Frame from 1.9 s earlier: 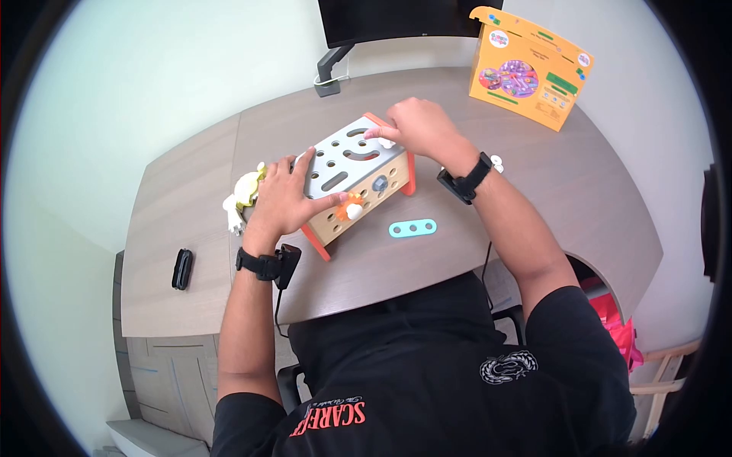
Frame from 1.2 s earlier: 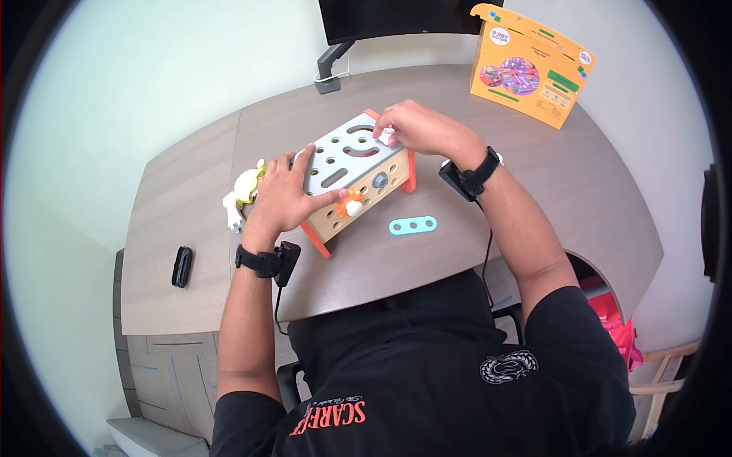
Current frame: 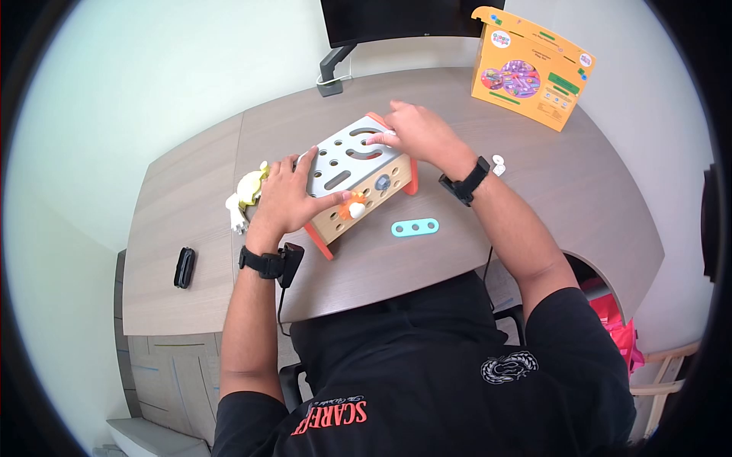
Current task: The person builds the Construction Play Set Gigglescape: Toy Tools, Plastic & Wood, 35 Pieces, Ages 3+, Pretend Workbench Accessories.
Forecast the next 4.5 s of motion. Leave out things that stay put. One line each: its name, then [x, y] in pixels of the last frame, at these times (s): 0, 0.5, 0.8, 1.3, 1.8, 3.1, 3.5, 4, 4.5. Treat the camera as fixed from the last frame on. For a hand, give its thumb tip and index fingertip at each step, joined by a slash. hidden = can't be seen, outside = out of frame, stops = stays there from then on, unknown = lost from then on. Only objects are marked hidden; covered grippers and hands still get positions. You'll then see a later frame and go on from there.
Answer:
white toy bolt: [389, 136] [389, 138] [382, 134] [371, 127] [359, 119] stops
white toy bolt: [448, 167] [448, 167] [448, 167] [448, 167] [448, 167] [448, 181] [398, 227] [337, 263] [330, 235]
left hand: [347, 198]/[308, 150] [348, 199]/[309, 150] [351, 198]/[311, 149] [350, 198]/[309, 150] [348, 200]/[309, 151] [338, 209]/[302, 152] [336, 205]/[304, 156] [365, 195]/[314, 202] [369, 195]/[315, 202]
right hand: [374, 140]/[390, 127] [386, 140]/[390, 134] [381, 142]/[400, 132] [383, 143]/[392, 135] [420, 112]/[442, 128] [447, 187]/[448, 176] [406, 237]/[397, 221] [348, 272]/[342, 258] [341, 243]/[338, 230]

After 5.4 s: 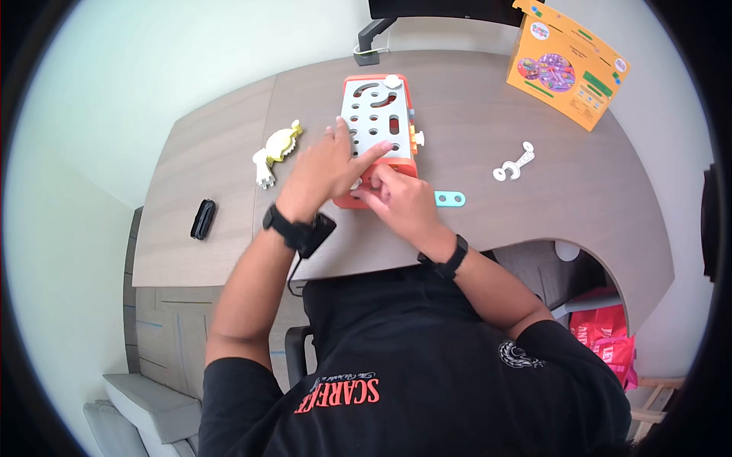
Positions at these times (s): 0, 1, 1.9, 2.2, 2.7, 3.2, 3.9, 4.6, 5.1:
wooden toy workbench: [379, 134] [378, 128] [361, 120] [353, 110] [336, 109] [366, 109] [375, 112] [370, 107] [369, 106]
white toy bolt: [356, 184] [343, 171] [339, 159] [338, 155] [348, 156] [357, 156] hidden hidden hidden
small white toy nut: [499, 174] [499, 174] [496, 176] [495, 177] [483, 178] [441, 168] [358, 153] stops
left hand: [385, 156]/[334, 127] [410, 170]/[308, 157] [299, 137]/[316, 126] [281, 152]/[321, 133] [280, 159]/[329, 139] [292, 155]/[346, 140] [295, 153]/[346, 139] [292, 155]/[345, 142] [289, 157]/[341, 141]
right hand: [362, 190]/[377, 187] [415, 194]/[413, 175] [485, 160]/[479, 148] [502, 175]/[496, 171] [486, 177]/[484, 171] [381, 158]/[373, 148] [364, 153]/[364, 153] [370, 158]/[362, 155] [356, 150]/[359, 148]

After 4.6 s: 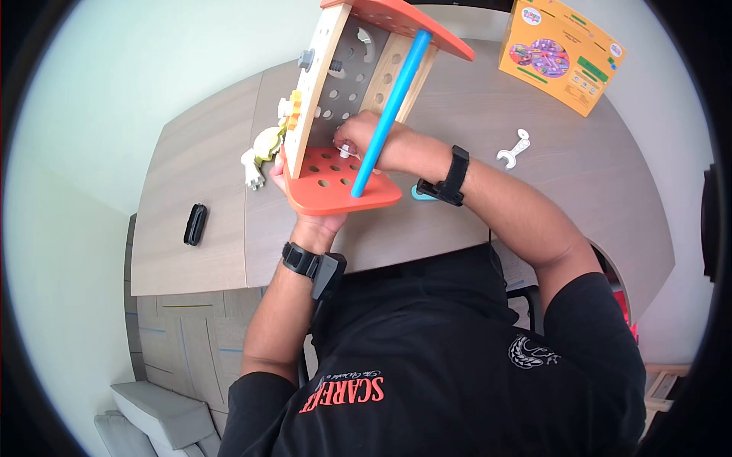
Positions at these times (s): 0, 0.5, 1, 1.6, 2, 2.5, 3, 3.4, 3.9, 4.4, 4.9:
wooden toy workbench: [355, 101] [353, 100] [354, 102] [348, 105] [353, 104] [355, 104] [358, 105] [360, 104] [356, 99] [365, 94] [381, 117]
left hand: [276, 156]/[331, 139] [273, 158]/[326, 138] [270, 157]/[328, 134] [271, 163]/[330, 143] [274, 163]/[331, 142] [270, 159]/[328, 133] [274, 156]/[322, 129] [280, 156]/[322, 129] [272, 157]/[310, 123] [255, 158]/[307, 98] [316, 170]/[260, 95]
right hand: [358, 154]/[350, 151] [343, 146]/[346, 144] [353, 146]/[351, 146] [343, 152]/[350, 149] [353, 155]/[345, 147] [350, 157]/[341, 140] [349, 155]/[344, 142] [346, 152]/[344, 144] [344, 156]/[337, 148] [384, 161]/[378, 137] [474, 118]/[470, 81]

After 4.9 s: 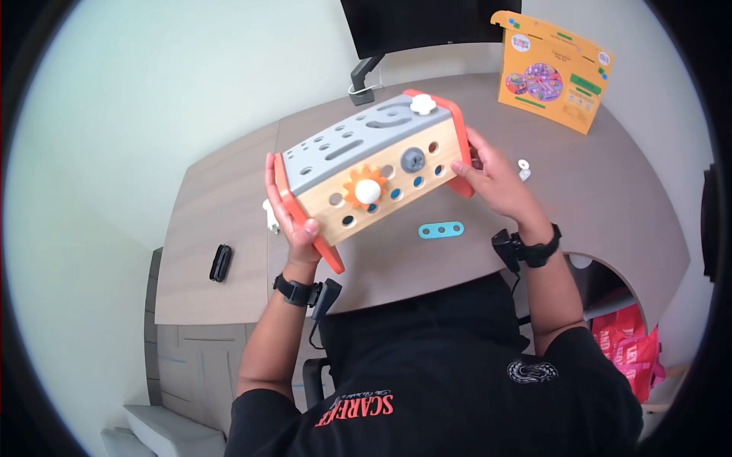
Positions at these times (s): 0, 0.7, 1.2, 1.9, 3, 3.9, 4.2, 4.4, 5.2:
wooden toy workbench: [368, 171] [368, 176] [380, 176] [384, 180] [383, 178] [376, 180] [375, 179] [375, 178] [381, 180]
teal three-hole strip: [440, 230] [440, 230] [440, 230] [440, 230] [425, 225] [355, 185] [357, 188] stops
yellow and white toy saw: [271, 216] [271, 216] [271, 216] [271, 216] [271, 216] [271, 216] [271, 216] [271, 216] [281, 186]
left hand: [314, 219]/[272, 155] [346, 231]/[287, 158] [362, 233]/[305, 165] [367, 237]/[309, 169] [368, 241]/[311, 176] [368, 241]/[309, 175] [369, 241]/[310, 175] [369, 243]/[310, 177] [282, 209]/[269, 211]
right hand: [451, 163]/[449, 128] [431, 176]/[429, 147] [439, 173]/[436, 147] [442, 173]/[440, 149] [442, 235]/[440, 218] [376, 192]/[374, 171] [375, 196]/[372, 176] [373, 196]/[370, 173] [448, 250]/[468, 212]

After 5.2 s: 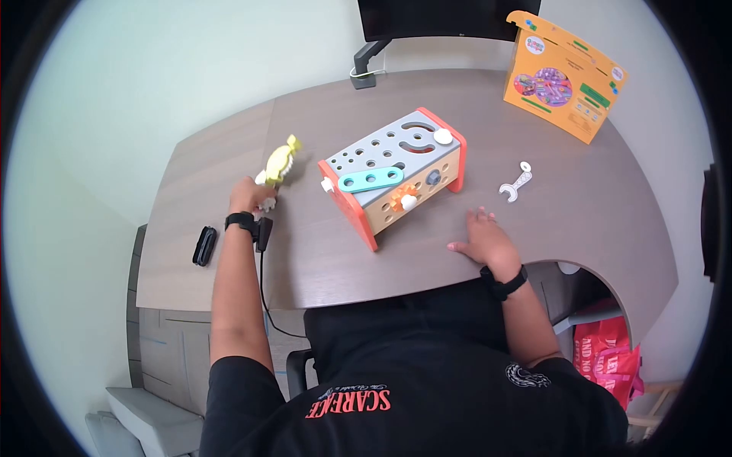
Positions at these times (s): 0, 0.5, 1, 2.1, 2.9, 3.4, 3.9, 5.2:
yellow and white toy saw: [277, 167] [305, 113] [334, 115] [353, 137] [361, 154] [363, 148] [356, 139] [357, 136]
left hand: [275, 192]/[261, 193] [327, 138]/[320, 129] [338, 146]/[328, 139] [341, 159]/[333, 148] [328, 162]/[332, 153] [328, 161]/[336, 145] [327, 162]/[335, 147] [306, 187]/[303, 172]
right hand: [449, 249]/[472, 211] [450, 208]/[452, 184] [442, 189]/[427, 165] [419, 173]/[404, 131] [409, 200]/[377, 191] [417, 185]/[384, 165] [420, 184]/[376, 135] [443, 259]/[440, 243]

